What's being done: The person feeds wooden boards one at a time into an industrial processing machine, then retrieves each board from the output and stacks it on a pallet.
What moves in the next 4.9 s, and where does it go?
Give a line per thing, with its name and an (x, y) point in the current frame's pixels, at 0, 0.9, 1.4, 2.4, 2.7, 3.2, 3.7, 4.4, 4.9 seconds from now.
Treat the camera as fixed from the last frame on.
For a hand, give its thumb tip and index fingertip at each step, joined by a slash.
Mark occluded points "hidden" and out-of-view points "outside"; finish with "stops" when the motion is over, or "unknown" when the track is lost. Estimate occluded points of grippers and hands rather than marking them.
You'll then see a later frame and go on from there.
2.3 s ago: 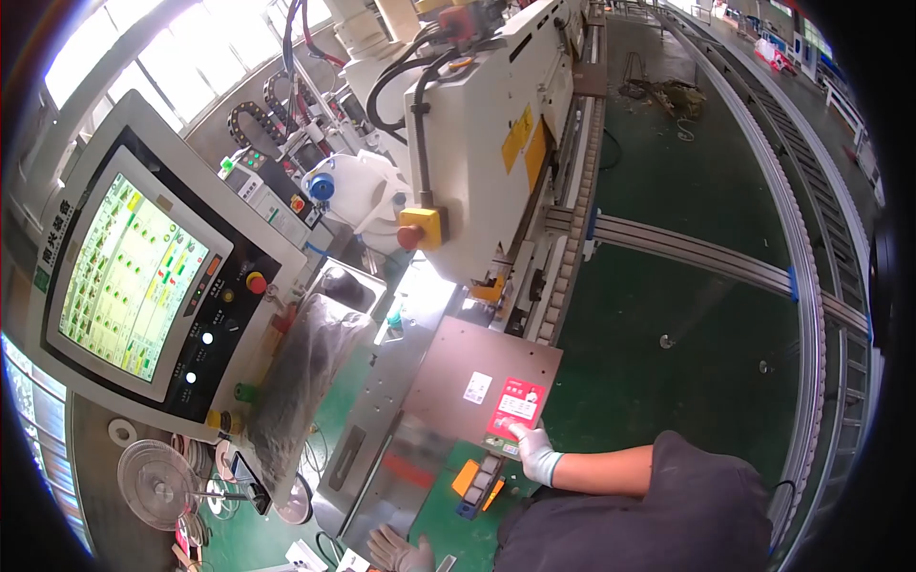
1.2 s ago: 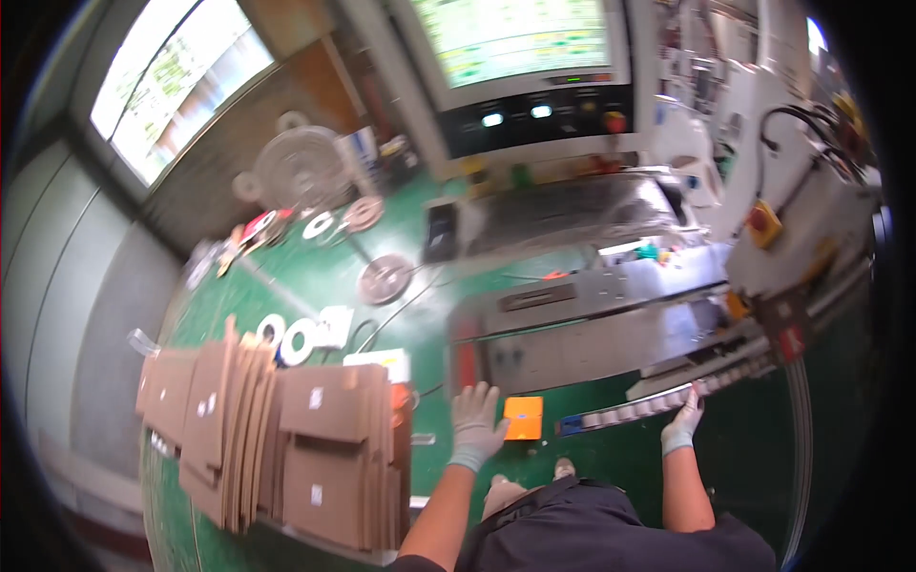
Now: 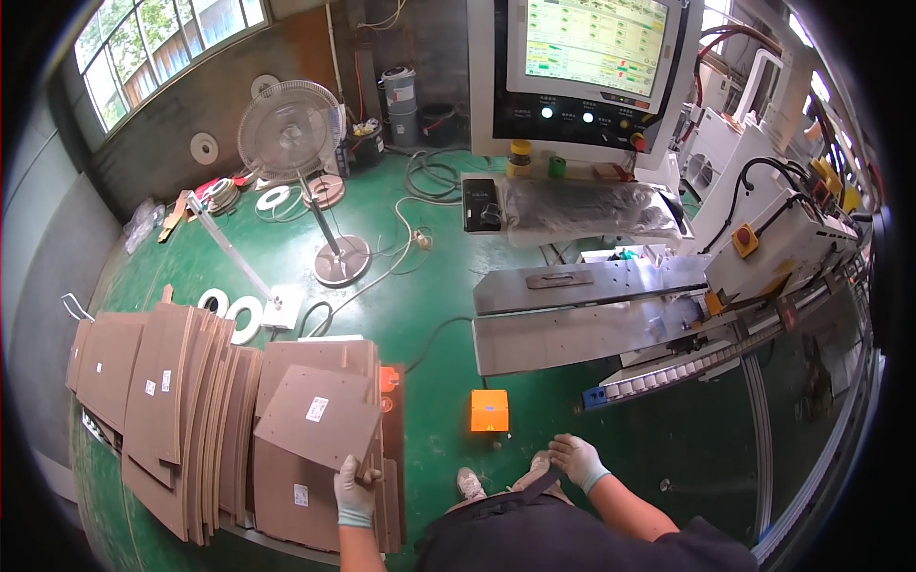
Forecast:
notched brown board with white label: (318, 415) (591, 396) (665, 355) (746, 324) (768, 310) stops
notched brown board with white label: (326, 356) (326, 356) (326, 356) (326, 356) (326, 356) (326, 356) (313, 389) (414, 414) (603, 388)
left hand: (350, 457)/(359, 465) (546, 336)/(548, 332) (532, 351)/(529, 339) (520, 354)/(515, 341) (534, 374)/(531, 358) (335, 431)/(341, 441) (355, 433)/(359, 440) (315, 449)/(338, 445) (538, 359)/(525, 329)
right hand: (568, 434)/(555, 437) (620, 434)/(608, 429) (642, 406)/(636, 403) (737, 370)/(733, 366) (701, 362)/(707, 359) (614, 381)/(619, 385) (633, 377)/(633, 375) (553, 353)/(508, 351) (619, 425)/(606, 421)

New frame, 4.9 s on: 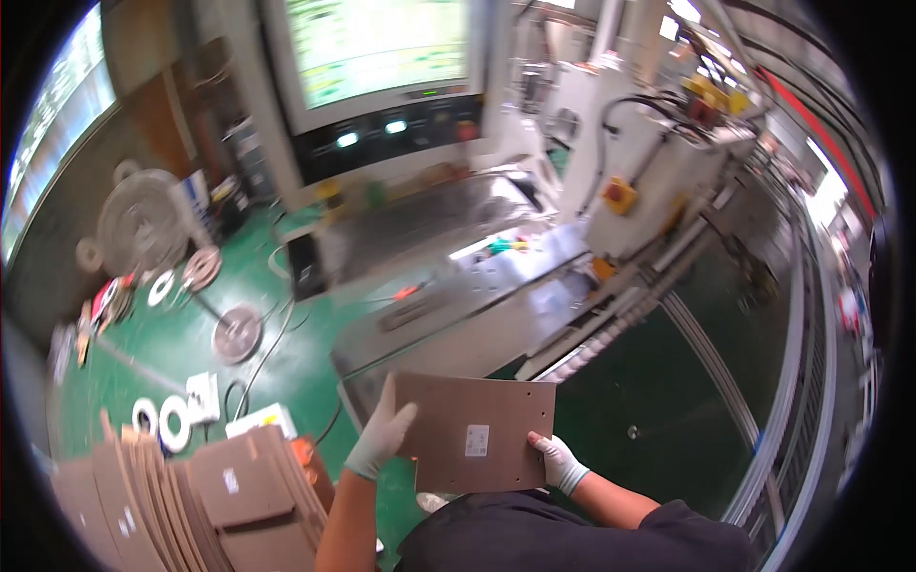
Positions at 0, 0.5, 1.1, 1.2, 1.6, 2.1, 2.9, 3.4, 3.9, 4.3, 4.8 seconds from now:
notched brown board with white label: (472, 433) (546, 358) (586, 322) (596, 317) (648, 310) (722, 212) stops
notched brown board with white label: (240, 479) hidden hidden hidden hidden hidden (233, 489) (307, 467) (487, 385) (572, 368) (599, 307)
left hand: (410, 408)/(390, 378) (419, 394)/(423, 396) (439, 400)/(440, 393) (440, 399)/(441, 392) (438, 395)/(434, 383) (416, 396)/(405, 389) (280, 501)/(288, 508) (272, 492)/(279, 479) (379, 370)/(379, 359) (444, 348)/(437, 333) (441, 376)/(438, 364)
right hand: (530, 436)/(517, 432) (551, 401)/(542, 400) (612, 349)/(607, 347) (623, 340)/(617, 339) (656, 312)/(655, 313) (515, 384)/(521, 386) (518, 377)/(528, 382) (498, 391)/(502, 395) (492, 384)/(463, 382) (556, 429)/(548, 429) (564, 390)/(556, 392)

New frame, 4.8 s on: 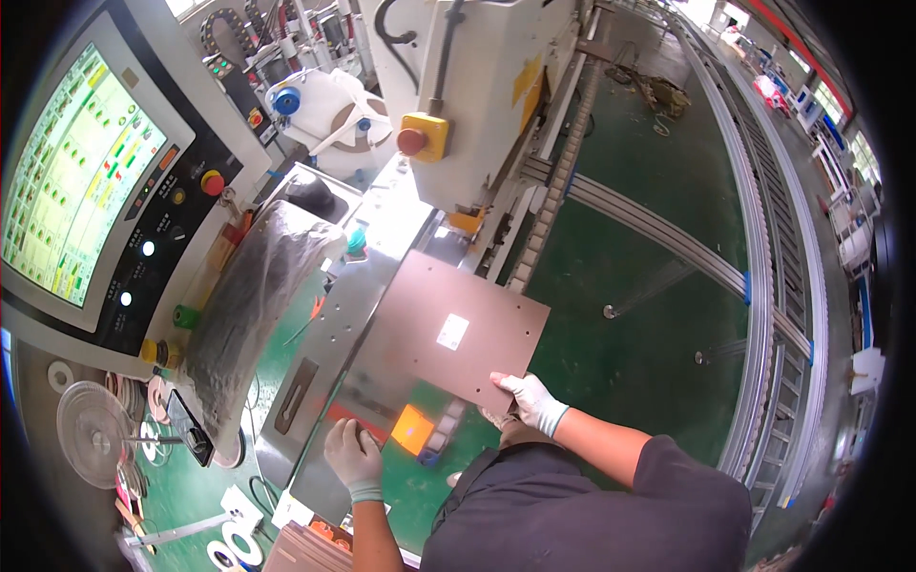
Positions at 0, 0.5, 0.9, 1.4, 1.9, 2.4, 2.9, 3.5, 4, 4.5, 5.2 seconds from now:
notched brown board with white label: (461, 332) (496, 243) (501, 215) (589, 139) (589, 139) (589, 139) (589, 139) (589, 139) hidden hidden hidden
notched brown board with white label: (303, 552) (303, 552) (303, 552) outside outside outside (392, 530) (462, 350) (480, 275) (528, 207) (591, 58)
left hand: (362, 435)/(353, 425) (371, 434)/(356, 423) (368, 440)/(338, 428) outside (346, 549)/(359, 550) outside (364, 520)/(360, 500) (390, 447)/(364, 425) (392, 452)/(365, 430) (389, 450)/(358, 427) outside
right hand: (495, 378)/(490, 378) (560, 258)/(549, 255) (531, 219)/(543, 203) (399, 446)/(392, 441) (402, 437)/(397, 434) (394, 447)/(386, 433) (487, 453)/(475, 433) (503, 381)/(496, 378) (540, 297)/(525, 299) (569, 216)/(556, 213) (434, 448)/(418, 437)

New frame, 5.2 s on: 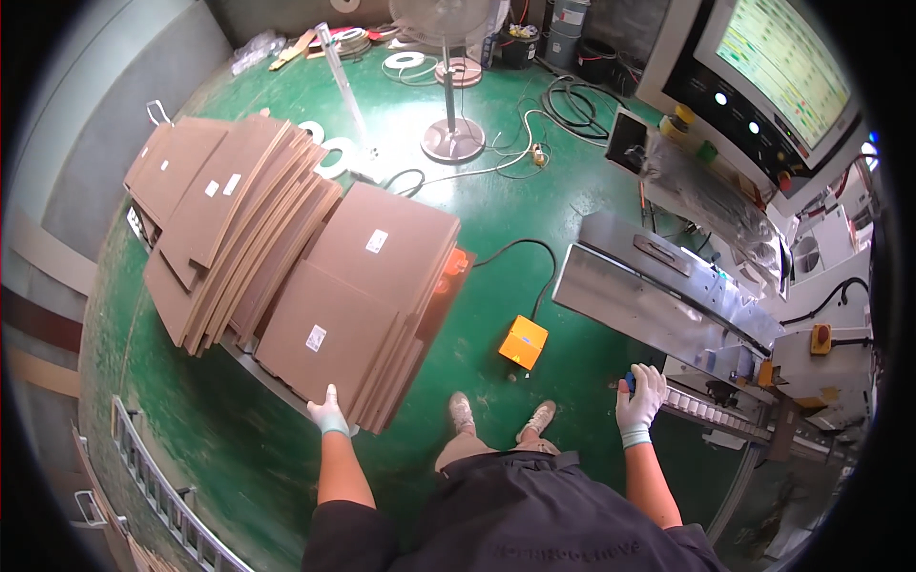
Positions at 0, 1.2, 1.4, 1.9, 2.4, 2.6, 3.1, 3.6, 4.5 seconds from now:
square brown board with white label: (326, 336) (301, 336) (307, 341) (538, 366) (694, 428) (699, 413) (735, 381) (755, 410) (776, 439)
square brown board with white label: hidden hidden hidden (431, 351) (431, 351) (431, 351) (431, 351) (431, 351) (311, 359)
left hand: (328, 385)/(309, 396) (300, 401)/(307, 401) (295, 420)/(296, 407) (392, 325)/(406, 318) (627, 363)/(622, 352) (578, 354)/(576, 362) (422, 407)/(423, 409) (440, 434)/(435, 432) (331, 417)/(332, 414)
right hand: (625, 384)/(636, 369) (628, 373)/(636, 365) (618, 368)/(624, 361) (581, 390)/(572, 374) (629, 472)/(622, 461) (632, 456)/(627, 447) (687, 427)/(679, 416) (743, 452)/(740, 440) (635, 394)/(653, 379)

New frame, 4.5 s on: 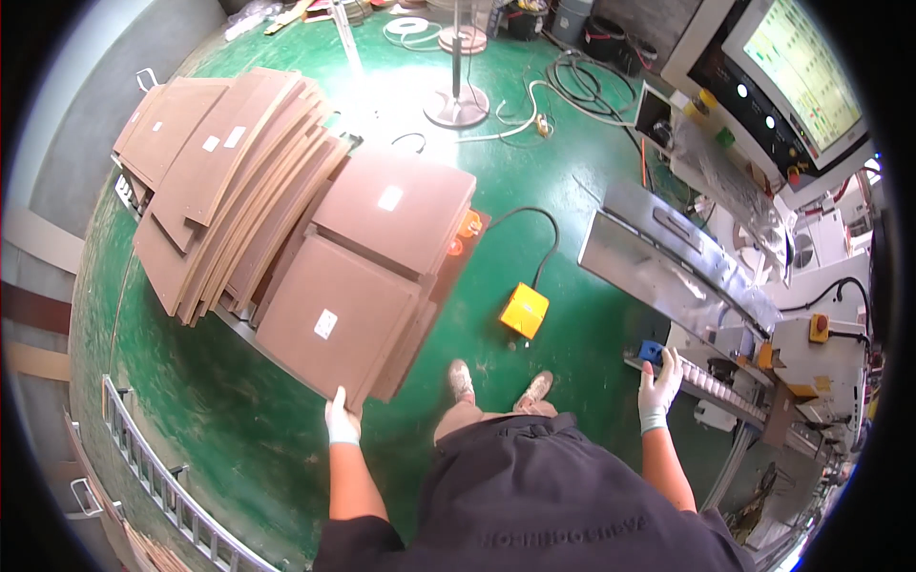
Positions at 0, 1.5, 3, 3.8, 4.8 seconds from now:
square brown board with white label: (335, 320) (698, 396) (817, 445) stops
brown board with drilled holes and white label: hidden (408, 300) (408, 300) (348, 335) (638, 352)
left hand: (338, 386)/(339, 382) (624, 326)/(617, 333) (424, 333)/(391, 321) (355, 395)/(361, 396) (497, 230)/(507, 253)
right hand: (649, 365)/(666, 351) (640, 449)/(633, 437) (697, 351)/(697, 350) (666, 336)/(665, 337) (613, 372)/(600, 362)

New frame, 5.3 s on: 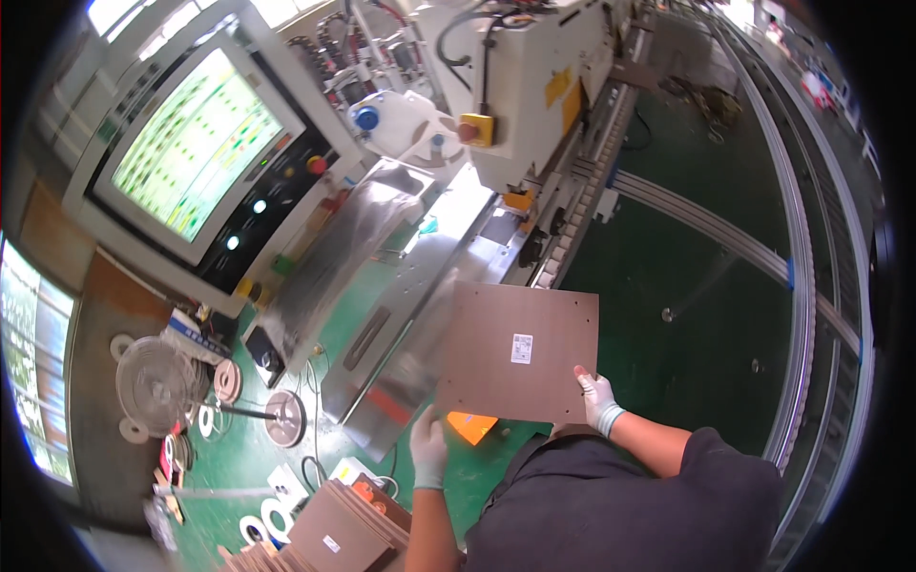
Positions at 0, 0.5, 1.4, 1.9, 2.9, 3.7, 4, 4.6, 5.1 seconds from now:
brown board with drilled holes and white label: (520, 352) (502, 303) (628, 81) (628, 81) (628, 81) (628, 81) (628, 81) (628, 81) hidden
large brown board with white label: outside outside outside outside outside outside (418, 472) (497, 345) (485, 324)
left hand: (437, 423)/(432, 409) (412, 435)/(385, 422) (422, 442)/(395, 432) outside outside outside (390, 499)/(393, 485) (410, 438)/(402, 429) (429, 459)/(387, 439)
right hand: (577, 368)/(570, 369) (540, 340)/(533, 342) (599, 228)/(593, 229) (488, 339)/(497, 333) (472, 346)/(481, 341) (431, 482)/(423, 473) (506, 408)/(502, 406) (560, 369)/(548, 373) (556, 362)/(542, 372)

